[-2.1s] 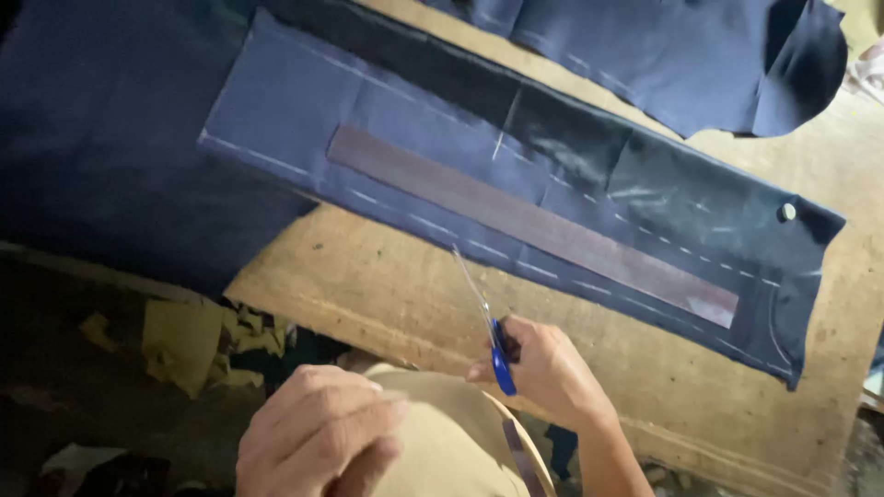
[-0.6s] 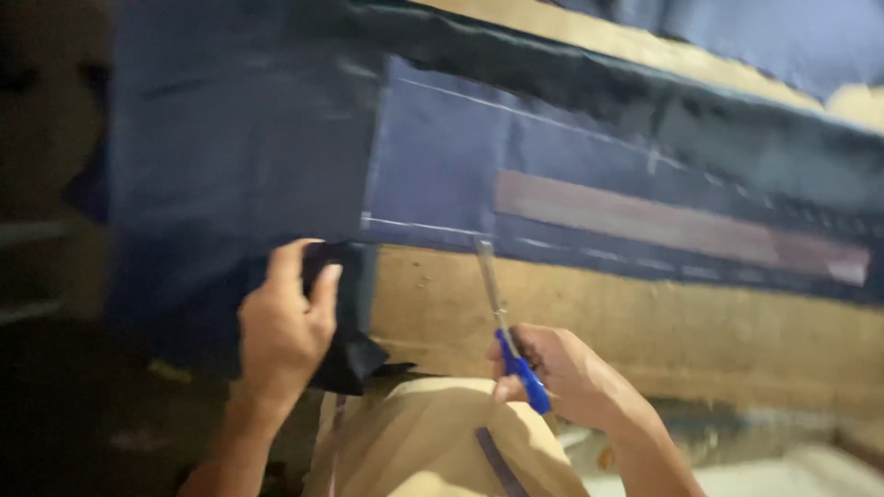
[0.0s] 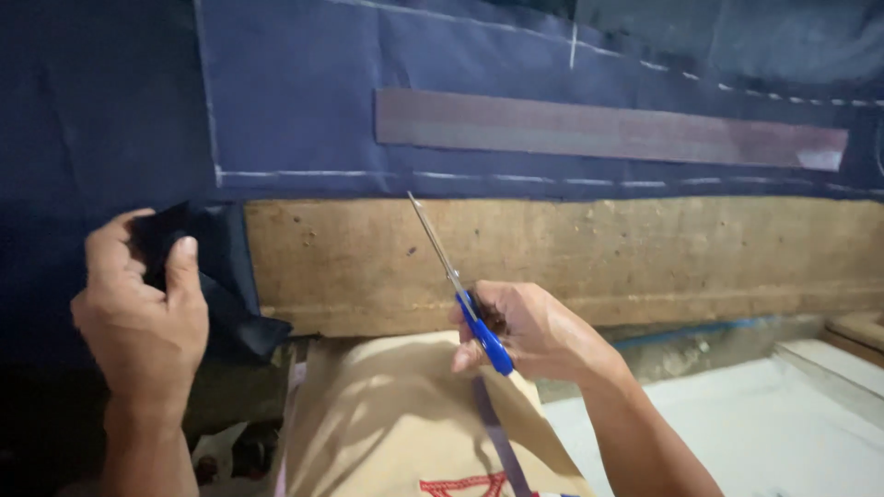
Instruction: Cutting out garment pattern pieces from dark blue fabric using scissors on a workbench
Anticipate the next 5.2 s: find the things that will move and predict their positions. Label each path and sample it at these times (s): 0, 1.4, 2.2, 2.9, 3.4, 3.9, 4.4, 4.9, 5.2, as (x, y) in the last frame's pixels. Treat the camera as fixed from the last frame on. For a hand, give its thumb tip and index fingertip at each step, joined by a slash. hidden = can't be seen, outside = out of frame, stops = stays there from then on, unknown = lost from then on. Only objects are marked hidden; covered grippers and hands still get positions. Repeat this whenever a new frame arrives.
blue-handled scissors: (463, 293) (198, 299) (185, 302) (196, 280) (200, 230) (175, 195) (178, 158) (177, 136) (157, 101)
large dark navy satin fabric: (110, 166) outside outside outside outside outside outside outside outside
left hand: (182, 246)/(147, 220) (70, 241)/(50, 190) (23, 242)/(4, 180) (42, 239)/(33, 184) (52, 240)/(41, 189) (61, 241)/(52, 190) (69, 246)/(60, 194) stops
right hand: (453, 366)/(466, 335) (173, 325)/(201, 351) (160, 329)/(186, 352) (166, 299)/(190, 322) (173, 252)/(188, 285) (142, 209)/(168, 250) (152, 165)/(171, 211) (153, 161)/(175, 190) (123, 101)/(159, 160)

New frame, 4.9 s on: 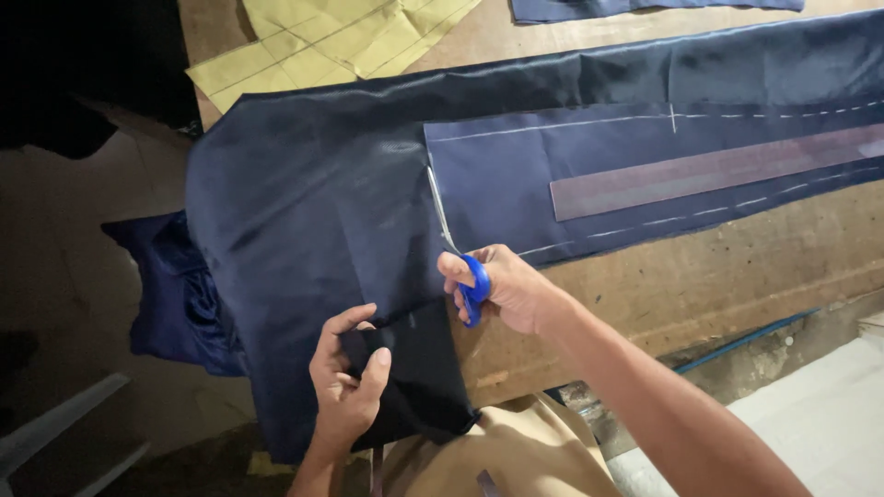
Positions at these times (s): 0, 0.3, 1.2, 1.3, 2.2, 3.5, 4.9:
blue-handled scissors: (453, 250) (447, 229) (467, 277) (520, 305) (841, 263) outside outside
long translucent ruler: (721, 170) (721, 170) (721, 170) (721, 170) (721, 170) (721, 170) outside
chalk-marked blue pattern piece with dark lining: (660, 179) (660, 179) (660, 179) (660, 179) (660, 179) (661, 169) (715, 171)
large dark navy satin fabric: (318, 255) (316, 253) (327, 261) (336, 269) (467, 321) outside outside
left hand: (383, 350)/(371, 313) (383, 350)/(369, 313) (372, 345)/(360, 315) (384, 346)/(375, 308) (589, 287)/(547, 259) outside outside
right hand: (442, 272)/(452, 289) (431, 234)/(445, 269) (447, 307)/(468, 331) (504, 347)/(533, 348) (814, 291)/(846, 295) outside outside

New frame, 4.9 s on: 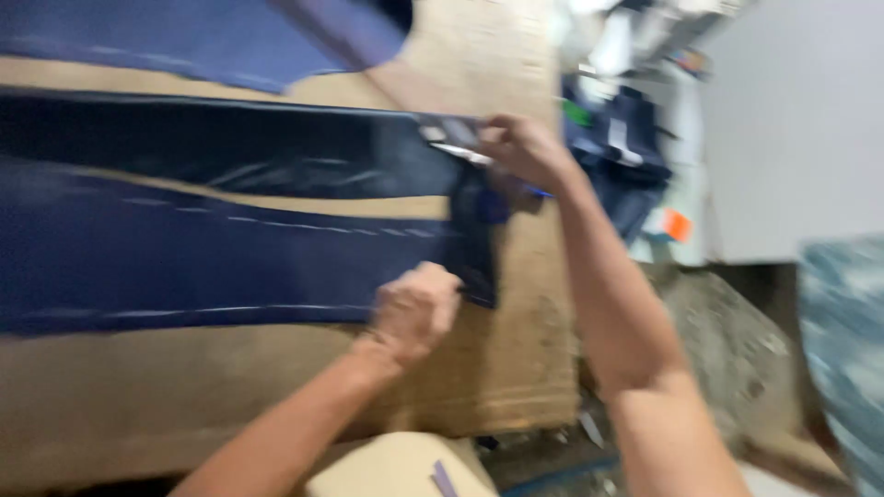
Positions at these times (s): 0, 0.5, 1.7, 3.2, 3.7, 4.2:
chalk-marked blue pattern piece with dark lining: (193, 262) (42, 266) (148, 258) (721, 150) (619, 162) (619, 162)
left hand: (457, 295)/(453, 294) outside (226, 408)/(193, 373) unknown
right hand: (480, 152)/(481, 131) (455, 249)/(452, 239) (75, 258)/(122, 240) (760, 144)/(770, 133) (608, 218)/(621, 217) (714, 173)/(710, 160)

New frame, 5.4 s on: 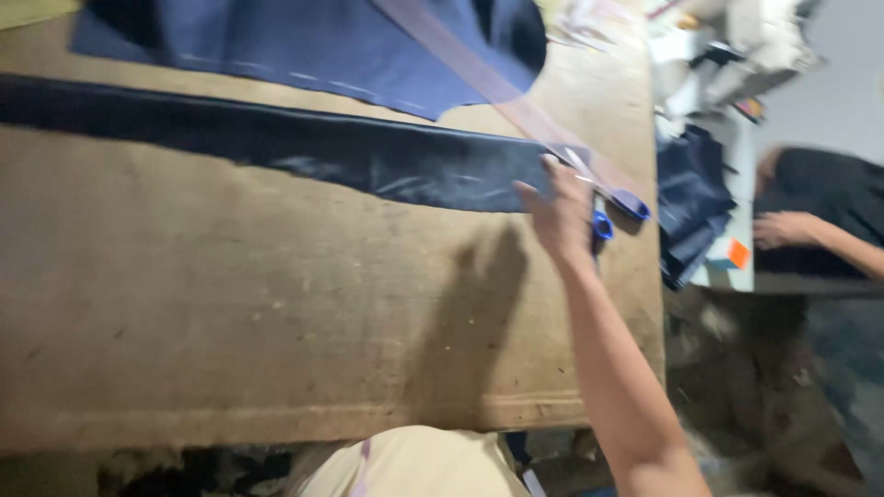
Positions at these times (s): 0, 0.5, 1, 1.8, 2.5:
blue-handled scissors: (601, 193) (601, 193) (598, 198) (598, 241) (20, 288)
long dark satin offcut strip: (318, 149) (344, 126) (382, 214) stops
right hand: (517, 184)/(540, 154) (473, 202)/(475, 194) (611, 230)/(630, 210) (594, 277)/(584, 263) (12, 287)/(30, 328)

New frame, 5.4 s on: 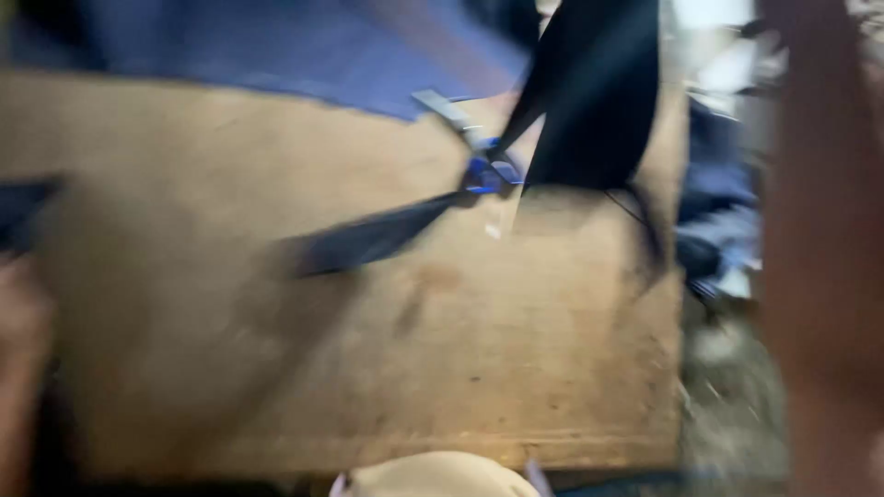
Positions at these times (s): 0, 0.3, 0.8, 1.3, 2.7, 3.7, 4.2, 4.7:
large dark navy satin fabric: (25, 221) outside outside (263, 250) (325, 273) (212, 293) (185, 301) (166, 321)
left hand: (40, 249)/(48, 227) (151, 193)/(157, 198) (273, 162)/(295, 163) (5, 228)/outside outside/(394, 444) (405, 452)/(414, 442) (429, 439)/(438, 425) (403, 409)/(428, 429)
right hand: (541, 235)/(533, 228) (478, 150)/(458, 144) (323, 261)/(325, 262) (649, 126)/(654, 117) (431, 381)/(431, 376) (472, 411)/(475, 404) (455, 407)/(456, 406) (436, 426)/(435, 421)

